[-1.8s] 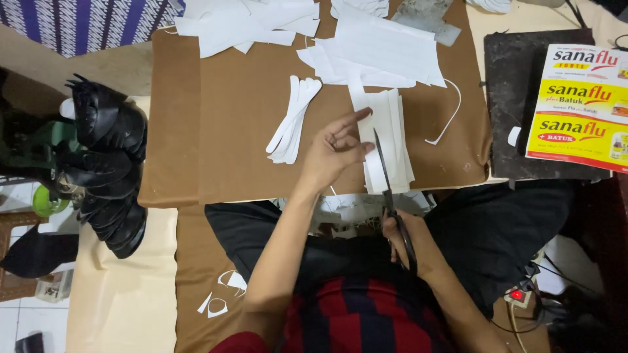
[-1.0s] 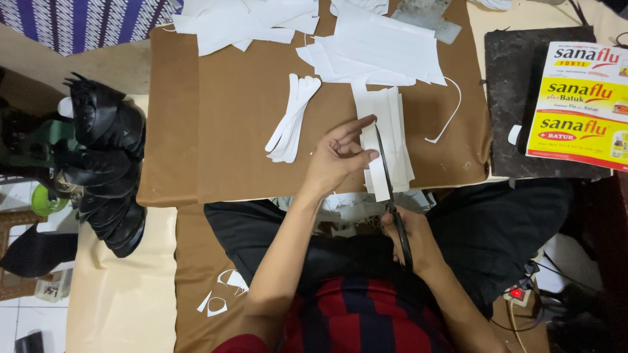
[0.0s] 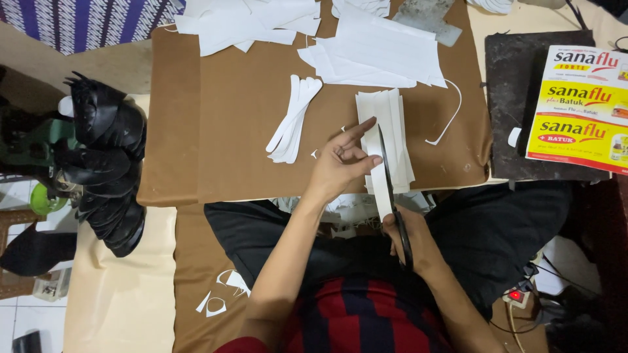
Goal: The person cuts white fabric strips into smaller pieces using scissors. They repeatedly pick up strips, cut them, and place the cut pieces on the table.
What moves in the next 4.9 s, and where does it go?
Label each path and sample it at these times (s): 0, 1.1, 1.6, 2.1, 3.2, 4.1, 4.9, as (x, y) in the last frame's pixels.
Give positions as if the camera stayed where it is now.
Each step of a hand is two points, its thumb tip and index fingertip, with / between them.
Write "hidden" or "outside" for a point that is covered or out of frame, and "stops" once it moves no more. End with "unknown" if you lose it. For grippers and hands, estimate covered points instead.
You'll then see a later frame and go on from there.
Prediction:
black scissors: (394, 206) (395, 205) (389, 203) (394, 197) (396, 193) (396, 196) (392, 192)
white fabric strip with rounded ends: (377, 165) (380, 171) (373, 171) (382, 183) (374, 194) (359, 146) (355, 122)
left hand: (379, 161)/(370, 127) (382, 165)/(371, 126) (372, 151)/(361, 117) (386, 169)/(375, 129) (384, 158)/(378, 159) (371, 151)/(372, 150) (382, 137)/(372, 130)
right hand: (382, 209)/(386, 234) (382, 210)/(382, 227) (374, 208)/(383, 235) (389, 206)/(382, 208) (393, 209)/(382, 223) (398, 217)/(394, 234) (390, 204)/(376, 231)

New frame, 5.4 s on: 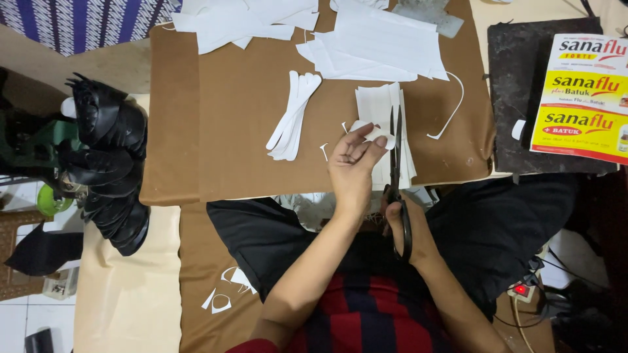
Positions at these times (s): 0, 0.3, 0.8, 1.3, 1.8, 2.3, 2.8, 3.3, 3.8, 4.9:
black scissors: (394, 184) (395, 186) (395, 192) (393, 193) (394, 193) (393, 194) (396, 192) (413, 191) (411, 185) (394, 198)
white fabric strip with rounded ends: (365, 127) (365, 117) (372, 124) (373, 125) (376, 130) (369, 105) (377, 124) (363, 106) (361, 103) (371, 123)
left hand: (383, 138)/(370, 127) (381, 138)/(367, 122) (381, 142)/(372, 115) (378, 141)/(369, 110) (384, 156)/(376, 120) (379, 140)/(366, 103) (385, 154)/(372, 113) (370, 139)/(358, 105) (343, 120)/(355, 96) (379, 156)/(367, 119)
right hand: (394, 200)/(382, 216) (393, 205)/(386, 223) (389, 209)/(388, 228) (385, 205)/(392, 234) (387, 209)/(390, 235) (384, 213)/(387, 235) (390, 212)/(389, 236) (399, 205)/(398, 202) (407, 199)/(397, 195) (393, 233)/(385, 229)

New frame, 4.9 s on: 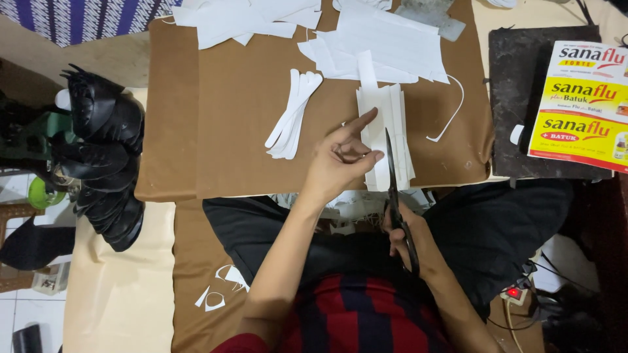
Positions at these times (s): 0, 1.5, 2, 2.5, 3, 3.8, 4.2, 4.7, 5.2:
black scissors: (394, 199) (399, 204) (400, 205) (399, 200) (403, 196) (405, 200) (407, 196) (406, 198) (403, 204)
white fabric strip with rounded ends: (374, 123) (383, 135) (386, 153) (388, 160) (393, 171) (394, 183) (393, 187) (383, 187) (384, 165)
left hand: (380, 156)/(370, 119) (385, 159)/(377, 120) (387, 155)/(379, 117) (389, 160)/(382, 120) (396, 164)/(385, 122) (397, 179)/(385, 133) (404, 154)/(396, 164) (398, 152)/(393, 164) (387, 157)/(389, 167)
right hand: (393, 234)/(384, 230) (385, 221)/(389, 232) (392, 225)/(386, 229) (383, 211)/(386, 227) (395, 217)/(384, 212) (395, 221)/(389, 226) (410, 229)/(390, 223) (405, 231)/(386, 228) (405, 240)/(393, 245)

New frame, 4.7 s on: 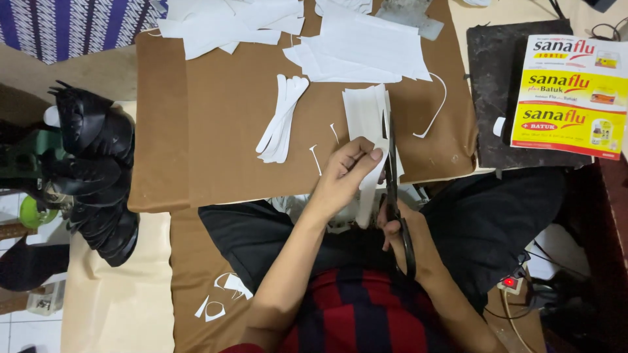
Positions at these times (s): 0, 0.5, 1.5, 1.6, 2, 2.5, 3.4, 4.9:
black scissors: (392, 194) (391, 200) (388, 207) (387, 204) (413, 196) (411, 199) (418, 198) (415, 174)
white fabric strip with rounded ends: (370, 184) (370, 164) (355, 167) (359, 173) (285, 118) (275, 117) (287, 108) (288, 121)
left hand: (382, 150)/(379, 162) (373, 156)/(374, 165) (363, 178)/(361, 177) (359, 180)/(356, 181) (288, 99)/(282, 97) (272, 93)/(275, 108) (290, 137)/(277, 129) (346, 133)/(340, 130)
right hand: (392, 226)/(376, 225) (394, 235)/(384, 241) (400, 234)/(396, 255) (397, 230)/(406, 252) (415, 211)/(414, 240) (413, 212)/(415, 244) (408, 203)/(414, 229) (403, 198)/(426, 193)

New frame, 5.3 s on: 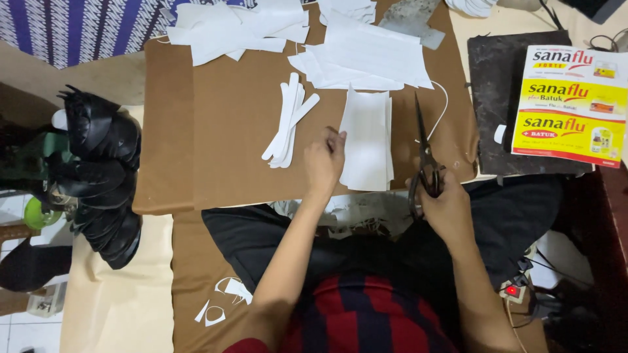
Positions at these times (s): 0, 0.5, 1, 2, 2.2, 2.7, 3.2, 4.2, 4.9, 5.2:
black scissors: (426, 157) (434, 154) (390, 212) (381, 206) (381, 207) (382, 209) (378, 213) stops
rectangular white fabric sheet: (365, 140) (375, 139) (372, 120) (378, 136) (376, 136) (377, 137) (374, 141) (373, 144) (374, 150) (373, 150)
left hand: (343, 135)/(340, 145) (367, 168)/(353, 127) (359, 153)/(355, 121) (368, 169)/(366, 136) (364, 169)/(361, 139) (365, 171)/(363, 141) (363, 170)/(358, 142) (360, 163)/(353, 133) (365, 178)/(359, 148) (366, 176)/(357, 143)
right hand: (412, 179)/(424, 184) (390, 163)/(417, 163) (383, 236)/(379, 224) (380, 224)/(374, 237) (379, 220)/(376, 238) (375, 217)/(380, 246) (372, 222)/(376, 252) (369, 219)/(376, 251) (367, 213)/(373, 248) (365, 213)/(373, 248)

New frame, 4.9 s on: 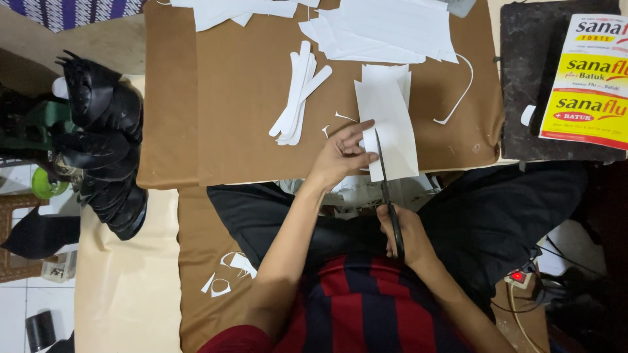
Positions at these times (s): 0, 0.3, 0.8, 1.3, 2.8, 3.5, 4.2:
black scissors: (387, 194) (387, 194) (385, 190) (385, 189) (382, 173) (379, 173) (381, 164)
left hand: (377, 159)/(371, 127) (377, 157)/(370, 122) (374, 152)/(366, 121) (375, 152)/(367, 119) (370, 137)/(362, 109) (365, 131)/(355, 102) (372, 136)/(357, 105)
right hand: (377, 197)/(381, 233) (375, 197)/(382, 233) (377, 194)/(381, 225) (374, 191)/(380, 225) (372, 177)/(374, 207) (368, 179)/(372, 208) (373, 168)/(373, 199)

